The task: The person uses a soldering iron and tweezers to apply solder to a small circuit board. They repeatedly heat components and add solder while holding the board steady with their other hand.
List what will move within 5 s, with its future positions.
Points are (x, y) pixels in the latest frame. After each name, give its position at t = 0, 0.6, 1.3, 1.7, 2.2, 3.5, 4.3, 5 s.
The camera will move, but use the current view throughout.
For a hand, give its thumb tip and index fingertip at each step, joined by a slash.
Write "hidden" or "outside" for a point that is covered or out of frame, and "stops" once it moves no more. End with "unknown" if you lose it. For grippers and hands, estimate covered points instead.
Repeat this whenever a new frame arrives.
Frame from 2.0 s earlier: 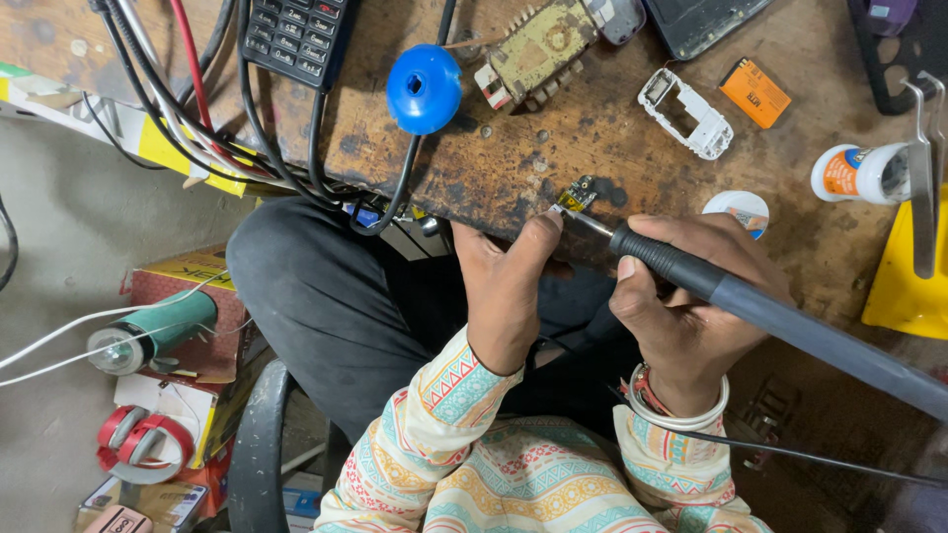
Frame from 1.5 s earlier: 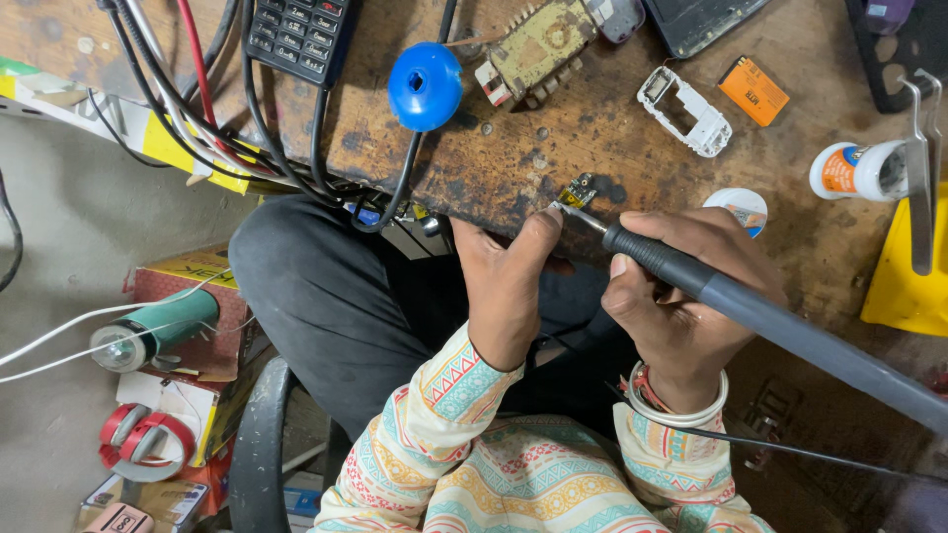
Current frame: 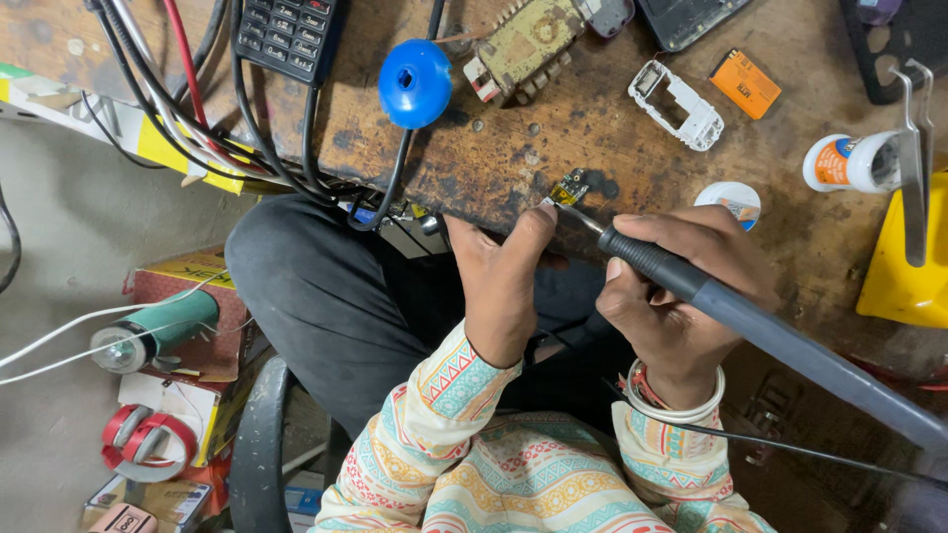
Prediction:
soldering iron with grey and black handle: (708, 295) (754, 304) outside (924, 279) (931, 285) (734, 356) (738, 346) (699, 337)
curved metal tweezers: (912, 163) (912, 163) (912, 163) (924, 152) outside (668, 260) (670, 255) (641, 254)
small circuit board with yellow tape: (566, 192) (565, 199) (565, 199) (565, 199) (570, 203) (550, 214) (555, 205) (550, 203)
left hand: (542, 209)/(498, 169) (449, 266)/(464, 271) (513, 299)/(479, 314) (522, 243)/(480, 214) (569, 247)/(520, 192) (581, 245)/(445, 164) (578, 248)/(459, 165) (571, 236)/(463, 157)
right hand: (603, 279)/(635, 224) (666, 255)/(694, 213) outside (905, 229)/outside (947, 226)/outside (693, 290)/(770, 319) (695, 275)/(780, 307) (662, 265)/(744, 296)

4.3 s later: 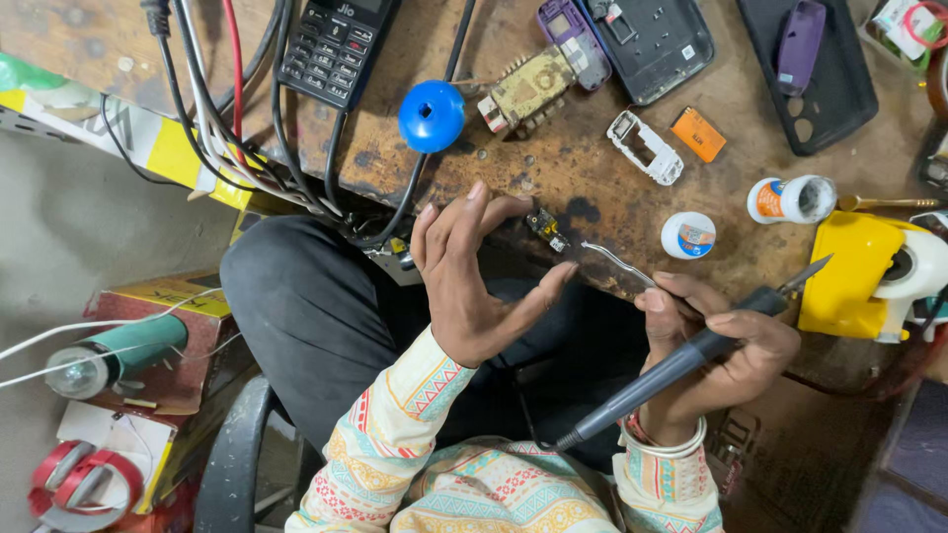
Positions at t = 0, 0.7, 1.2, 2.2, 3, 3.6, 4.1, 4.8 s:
soldering iron with grey and black handle: (696, 351) (666, 344) (679, 351) (676, 363) (668, 359) (677, 359) (665, 358) (666, 359)
curved metal tweezers: (640, 275) (617, 274) (632, 274) (618, 289) stops
small circuit board with yellow tape: (548, 230) (543, 228) (544, 231) (544, 257) stops
left hand: (565, 268)/(478, 188) (559, 258)/(480, 182) (555, 256)/(485, 184) (541, 273)/(533, 237) stops
right hand: (659, 293)/(726, 318) (632, 285)/(699, 308) (647, 292)/(710, 311) (643, 308)/(708, 325) (634, 301)/(697, 317) stops

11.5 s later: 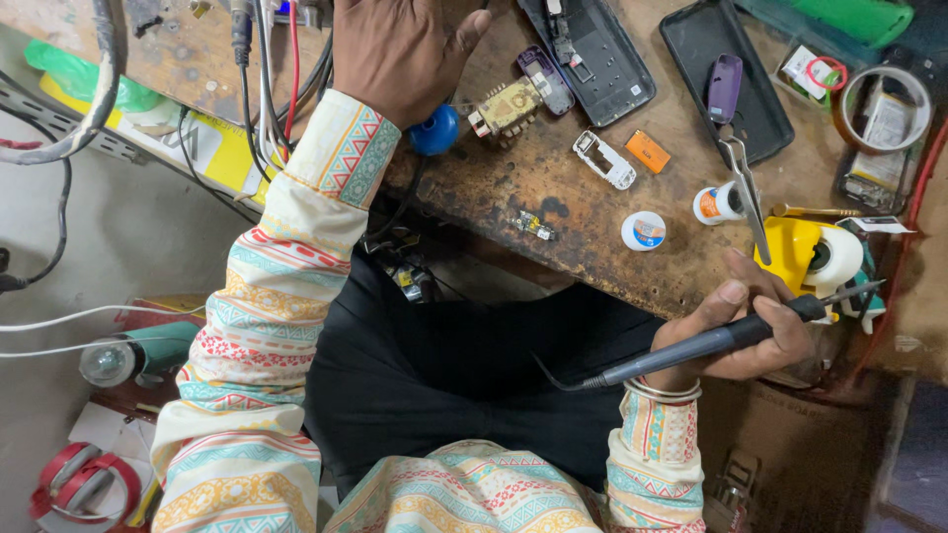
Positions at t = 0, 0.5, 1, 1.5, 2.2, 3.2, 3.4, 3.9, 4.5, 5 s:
soldering iron with grey and black handle: (720, 341) (722, 338) (724, 340) (761, 367) (688, 316) (648, 290) (644, 287) (636, 285) (626, 285) (628, 289)
small circuit board with yellow tape: (533, 227) (533, 227) (533, 227) (533, 227) (528, 236) (521, 248) stops
right hand: (745, 283)/(771, 300) (743, 283)/(767, 298) (744, 286)/(768, 301) (783, 335)/(739, 294) (636, 275)/(653, 254) (584, 286)/(594, 258) (580, 281)/(591, 255) (568, 276)/(584, 260) stops

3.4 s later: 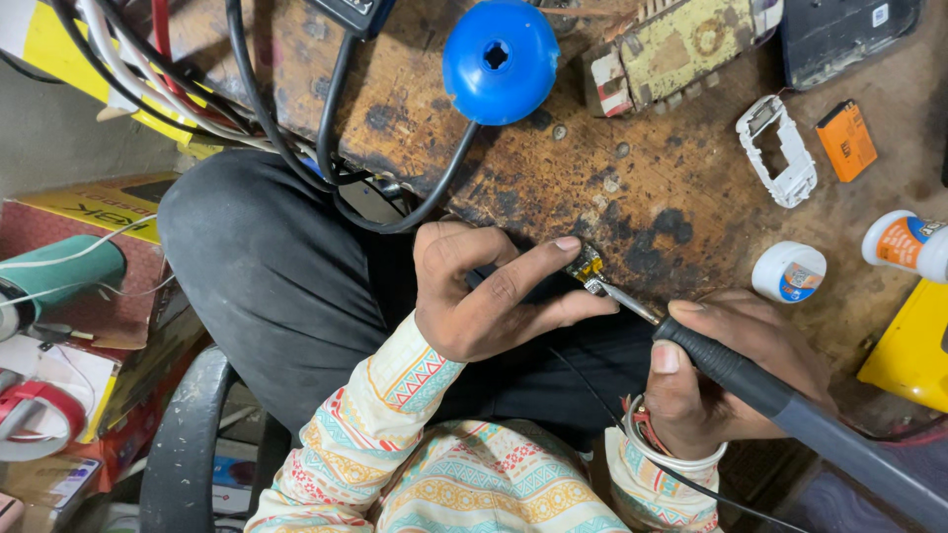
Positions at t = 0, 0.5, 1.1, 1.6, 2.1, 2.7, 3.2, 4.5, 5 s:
soldering iron with grey and black handle: (785, 407) (779, 417) (765, 420) (768, 427) (767, 429) outside (912, 494) (724, 434) (732, 436)
curved metal tweezers: hidden hidden hidden hidden hidden outside hidden (679, 317) (680, 316)
small circuit board with yellow tape: (588, 266) (586, 266) (584, 270) (585, 272) (583, 274) (581, 276) (575, 274) (573, 257) (572, 255)
left hand: (604, 304)/(563, 249) (602, 302)/(562, 247) (602, 304)/(558, 251) (603, 304)/(560, 253) (600, 304)/(561, 256) (602, 314)/(553, 249) (599, 302)/(537, 254) (594, 288)/(540, 240) (593, 283)/(540, 240)
right hand: (670, 341)/(700, 304) (659, 345)/(686, 312) (644, 358)/(678, 314) (654, 361)/(683, 323) (657, 361)/(684, 326) outside outside (707, 329)/(791, 368) (703, 328)/(797, 366)

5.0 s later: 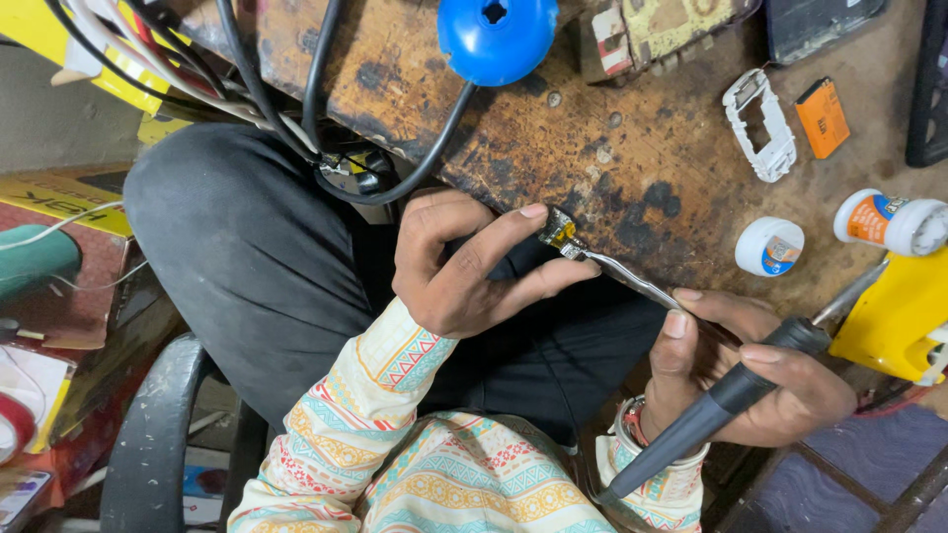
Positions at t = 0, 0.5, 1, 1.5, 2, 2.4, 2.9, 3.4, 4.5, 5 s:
soldering iron with grey and black handle: (714, 410) (843, 461) (940, 372) outside (878, 531) (740, 448) (754, 416) (791, 371) (760, 383) (765, 370)
curved metal tweezers: (662, 298) (876, 334) outside outside outside stops
left hand: (582, 262)/(534, 214) (582, 263)/(528, 210) (580, 258)/(531, 200) (579, 260)/(534, 200) (573, 274)/(532, 221) (589, 260)/(538, 203) (584, 261)/(538, 199) (588, 263)/(545, 196) (593, 263)/(546, 208) (591, 265)/(549, 206)
right hand: (685, 308)/(775, 340) (887, 362)/outside outside outside outside/(930, 434) (712, 393)/(764, 355) (730, 387)/(754, 320) (677, 315)/(720, 288) (660, 313)/(702, 286) (661, 305)/(699, 275)

